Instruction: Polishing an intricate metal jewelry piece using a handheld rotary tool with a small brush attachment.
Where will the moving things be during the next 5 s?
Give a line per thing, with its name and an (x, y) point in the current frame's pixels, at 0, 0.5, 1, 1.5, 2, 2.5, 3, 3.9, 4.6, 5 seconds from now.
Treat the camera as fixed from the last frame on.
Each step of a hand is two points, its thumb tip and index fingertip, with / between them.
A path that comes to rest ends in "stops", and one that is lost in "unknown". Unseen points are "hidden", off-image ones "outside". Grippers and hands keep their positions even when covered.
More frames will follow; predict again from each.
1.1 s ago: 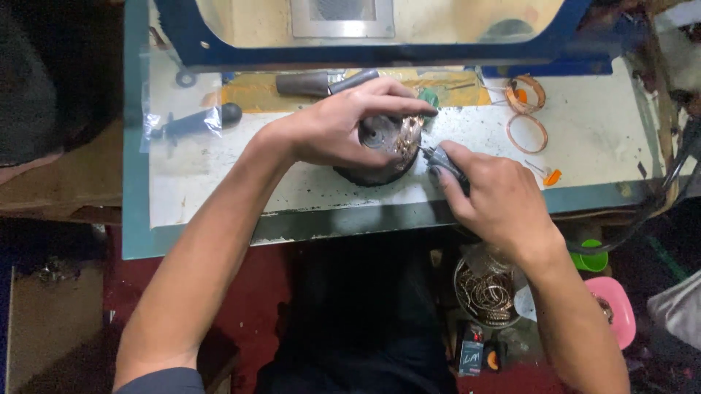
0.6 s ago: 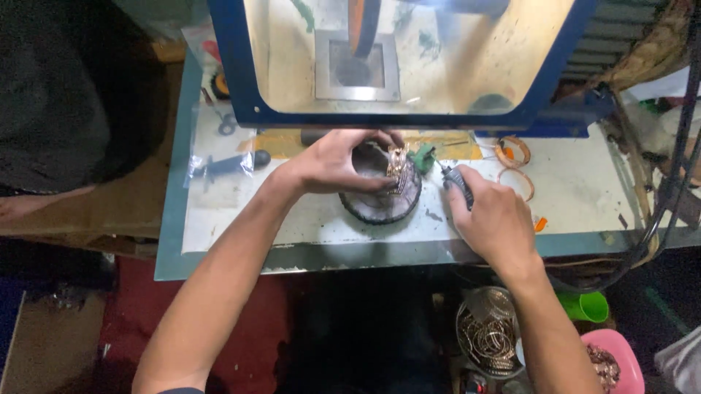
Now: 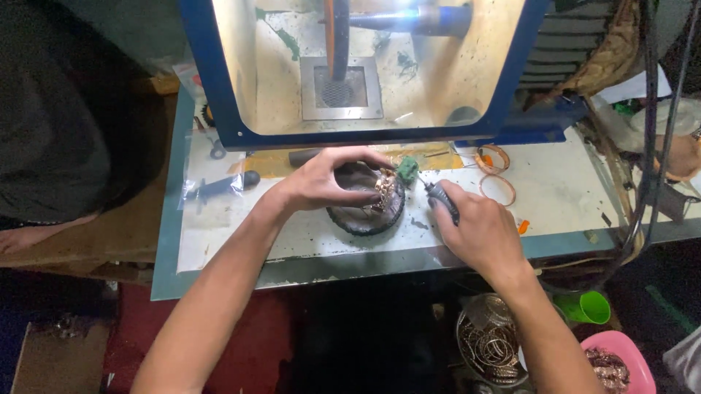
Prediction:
handheld rotary tool: (444, 202) (419, 222) (419, 216) (419, 212) stops
left hand: (382, 201)/(394, 165) (381, 198)/(394, 172) (382, 195)/(395, 168) (383, 190)/(398, 169) (384, 189)/(399, 168) stops
right hand: (439, 204)/(442, 187) (417, 228)/(408, 204) (414, 222)/(413, 201) (414, 215)/(413, 196) (415, 217)/(417, 200) (415, 217)/(418, 202) (413, 213)/(412, 199) (413, 216)/(413, 197) (416, 220)/(418, 202) (412, 213)/(414, 202)

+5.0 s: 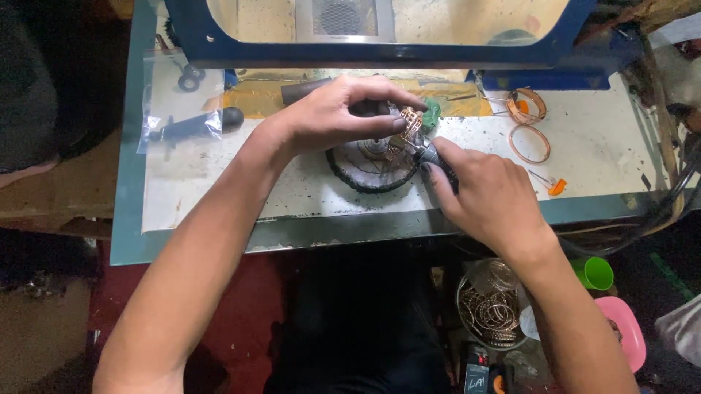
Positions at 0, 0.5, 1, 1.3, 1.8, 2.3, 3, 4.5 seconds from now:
ornate gold bracelet: (409, 126) (408, 127) (405, 139) (400, 147) (393, 154) (393, 153) (404, 138) (399, 151)
handheld rotary tool: (440, 164) (442, 171) (438, 175) (436, 183) (433, 191) (433, 189) (454, 173) (438, 185)
left hand: (408, 126)/(424, 104) (403, 131)/(424, 110) (399, 144)/(422, 120) (389, 151)/(420, 126) (389, 174)/(418, 132) (385, 177)/(414, 134) (393, 170)/(430, 105) (384, 153)/(407, 134)
right hand: (434, 168)/(435, 154) (436, 177)/(441, 152) (430, 183)/(430, 159) (427, 190)/(425, 167) (423, 192)/(420, 171) (424, 193)/(422, 169) (448, 183)/(449, 157) (430, 194)/(429, 169)

